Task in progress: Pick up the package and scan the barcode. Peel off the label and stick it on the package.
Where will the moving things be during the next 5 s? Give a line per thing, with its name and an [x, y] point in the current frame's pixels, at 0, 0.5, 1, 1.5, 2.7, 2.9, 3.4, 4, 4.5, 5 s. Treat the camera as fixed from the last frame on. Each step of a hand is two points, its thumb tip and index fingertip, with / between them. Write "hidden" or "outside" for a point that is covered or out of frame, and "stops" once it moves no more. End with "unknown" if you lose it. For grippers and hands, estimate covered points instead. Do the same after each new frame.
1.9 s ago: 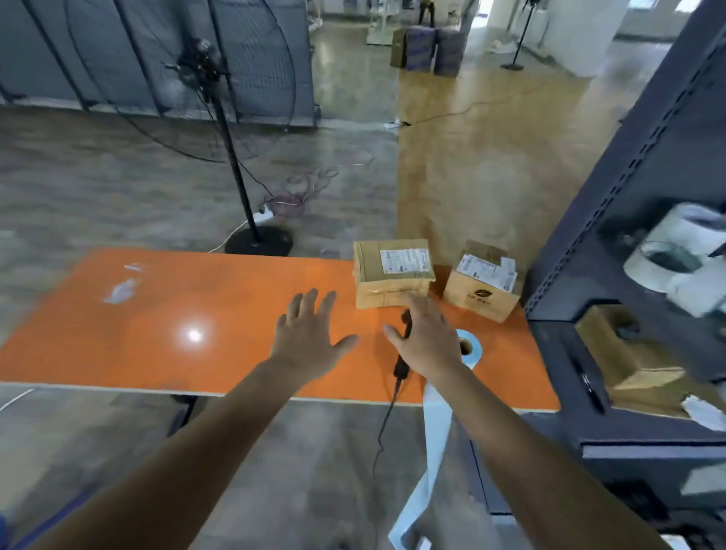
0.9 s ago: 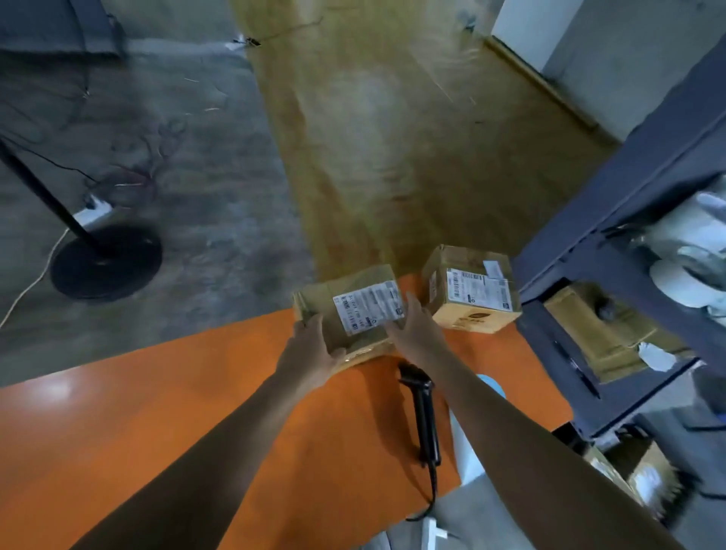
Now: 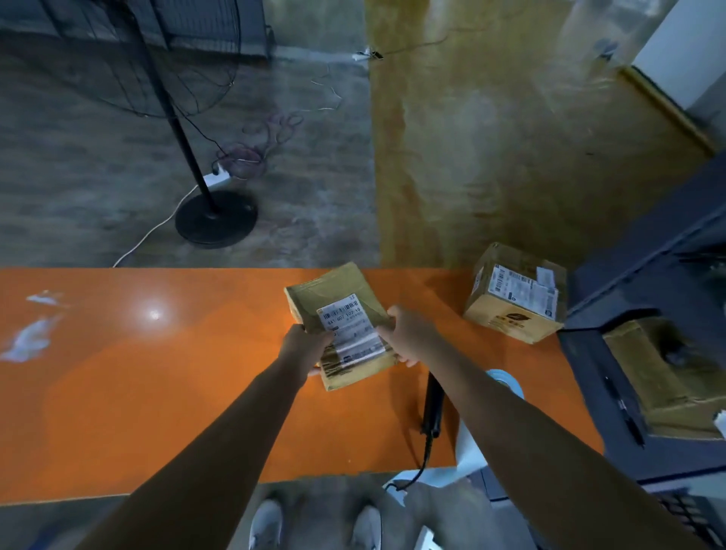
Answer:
flat cardboard package: [340, 325] [368, 327] [371, 325] [352, 293] [337, 280] [341, 289] [359, 332] stops
black barcode scanner: [433, 403] [433, 403] [434, 387] [428, 349] [371, 299] [378, 306] [430, 367] [433, 376] [437, 389] [442, 404]
left hand: [334, 335]/[322, 332] [353, 331]/[342, 333] [342, 333]/[334, 341] [321, 306]/[305, 314] [302, 292]/[297, 297] [308, 298]/[303, 303] [329, 340]/[323, 347] [402, 356]/[385, 317] [471, 384]/[462, 344] [459, 376]/[458, 345]
right hand: [382, 324]/[387, 319] [407, 344]/[411, 351] [434, 358]/[455, 365] [423, 316]/[424, 336] [367, 256]/[364, 295] [378, 264]/[375, 299] [422, 339]/[420, 363] [423, 359]/[424, 373] [484, 384]/[486, 373] [495, 387]/[501, 358]

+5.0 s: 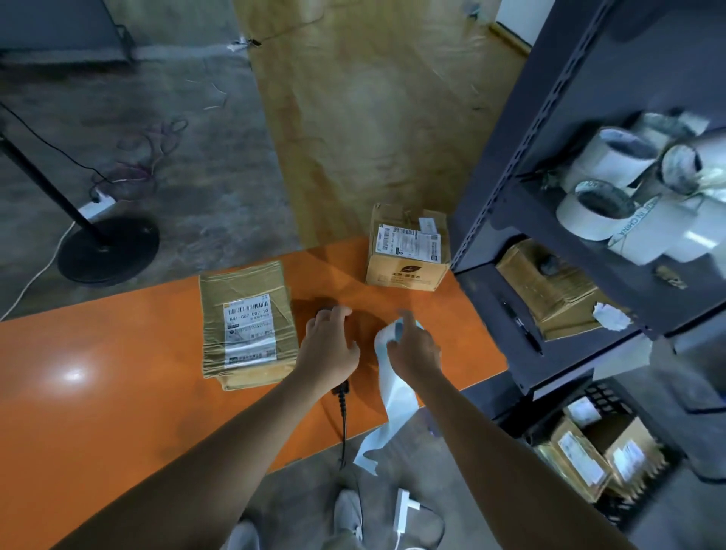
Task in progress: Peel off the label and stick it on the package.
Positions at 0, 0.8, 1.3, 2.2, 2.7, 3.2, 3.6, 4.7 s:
blue label roll with trailing backing strip: [399, 340] [347, 289] [332, 292] [344, 289] [370, 299] [405, 321] [416, 331] [395, 343]
small white sticker label: hidden [345, 288] [339, 291] [353, 275] [360, 277] [388, 299] [396, 307] [352, 310]
left hand: [353, 340]/[348, 311] [344, 321]/[329, 262] [325, 323]/[319, 269] [345, 311]/[323, 261] [361, 312]/[343, 269] [366, 296]/[367, 300] [374, 303]/[375, 308] [333, 314]/[334, 316]
right hand: [397, 341]/[398, 312] [355, 304]/[361, 267] [356, 290]/[354, 279] [379, 272]/[372, 275] [379, 281]/[374, 283] [409, 302]/[407, 299] [417, 309]/[415, 307] [381, 319]/[386, 319]

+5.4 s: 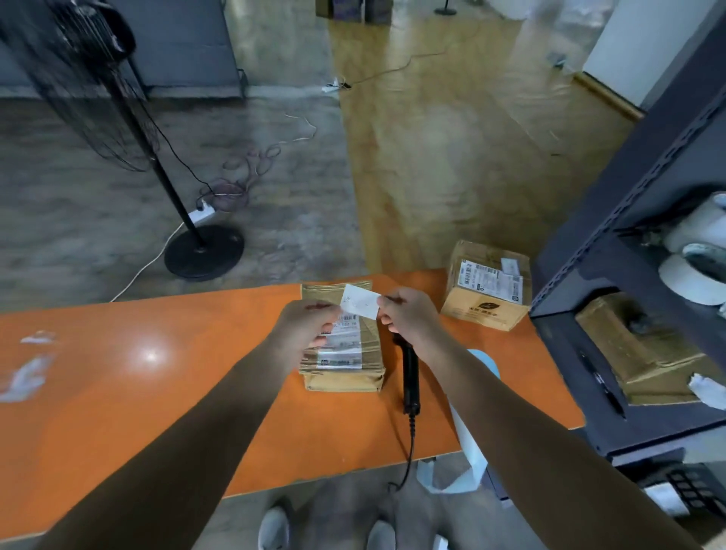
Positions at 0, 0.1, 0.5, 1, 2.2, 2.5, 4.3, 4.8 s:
flat cardboard package: [341, 340] [341, 340] [341, 340] [341, 340] [341, 340] [341, 340] [376, 300] [543, 474]
small white sticker label: [361, 302] [353, 299] [347, 334] [344, 353] [325, 359] [323, 360] [358, 342] [492, 504]
left hand: [342, 309]/[342, 309] [334, 306]/[333, 308] [306, 314]/[313, 322] [310, 343]/[323, 336] [310, 340]/[308, 334] [309, 342]/[307, 335] [348, 313]/[345, 296] [493, 457]/[489, 446]
right hand: [380, 297]/[377, 303] [374, 295]/[370, 301] [374, 325]/[369, 334] [366, 349]/[365, 352] [332, 346]/[342, 356] [321, 345]/[350, 356] [360, 326]/[422, 310] [557, 511]/[614, 519]

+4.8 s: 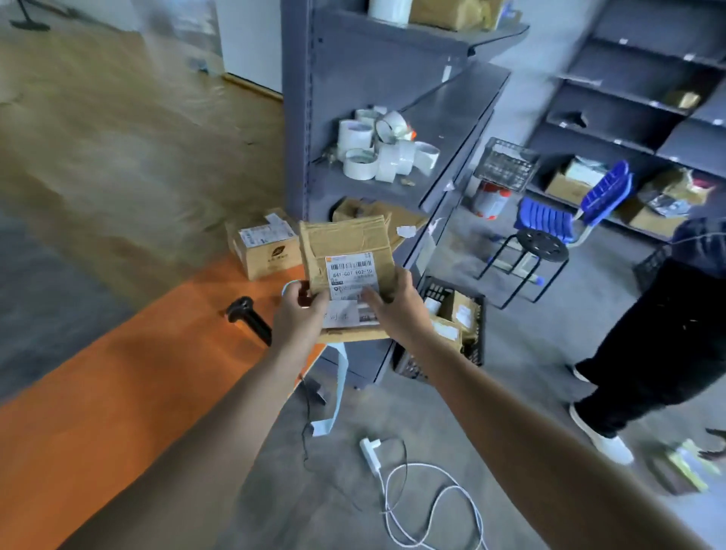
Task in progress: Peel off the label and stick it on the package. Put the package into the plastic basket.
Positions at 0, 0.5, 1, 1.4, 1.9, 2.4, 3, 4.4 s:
flat cardboard package: [349, 279] [509, 304] [555, 286] [531, 239] [520, 210] [502, 249] [457, 285] [443, 291]
small white sticker label: [341, 314] [502, 334] [551, 309] [527, 255] [517, 223] [500, 260] hidden hidden
left hand: [325, 288]/[320, 287] [491, 310]/[483, 310] [547, 289]/[537, 293] [522, 240]/[514, 243] [514, 210]/[507, 209] [495, 245]/[488, 247] [452, 285]/[441, 284] [461, 279]/[438, 272]
right hand: [364, 289]/[384, 276] [526, 312]/[534, 300] [566, 291]/[574, 290] [540, 242]/[547, 240] [527, 211]/[532, 211] [505, 244]/[504, 241] [463, 290]/[464, 289] [465, 272]/[463, 260]

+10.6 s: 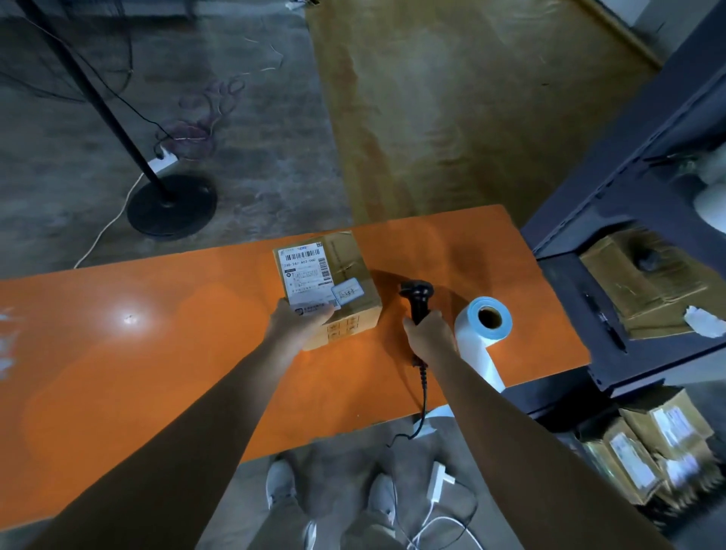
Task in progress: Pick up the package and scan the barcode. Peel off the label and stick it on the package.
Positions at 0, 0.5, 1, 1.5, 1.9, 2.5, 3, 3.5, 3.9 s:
black barcode scanner: [419, 318] [404, 272] [375, 287] [362, 291] [362, 287] [418, 296] [427, 315] [434, 322] [434, 322]
right hand: [406, 315]/[424, 320] [392, 273]/[397, 275] [357, 284]/[354, 291] [345, 283]/[343, 291] [344, 278]/[343, 287] [402, 289]/[403, 293] [414, 313]/[421, 317] [454, 292]/[458, 282] [464, 320]/[482, 297]

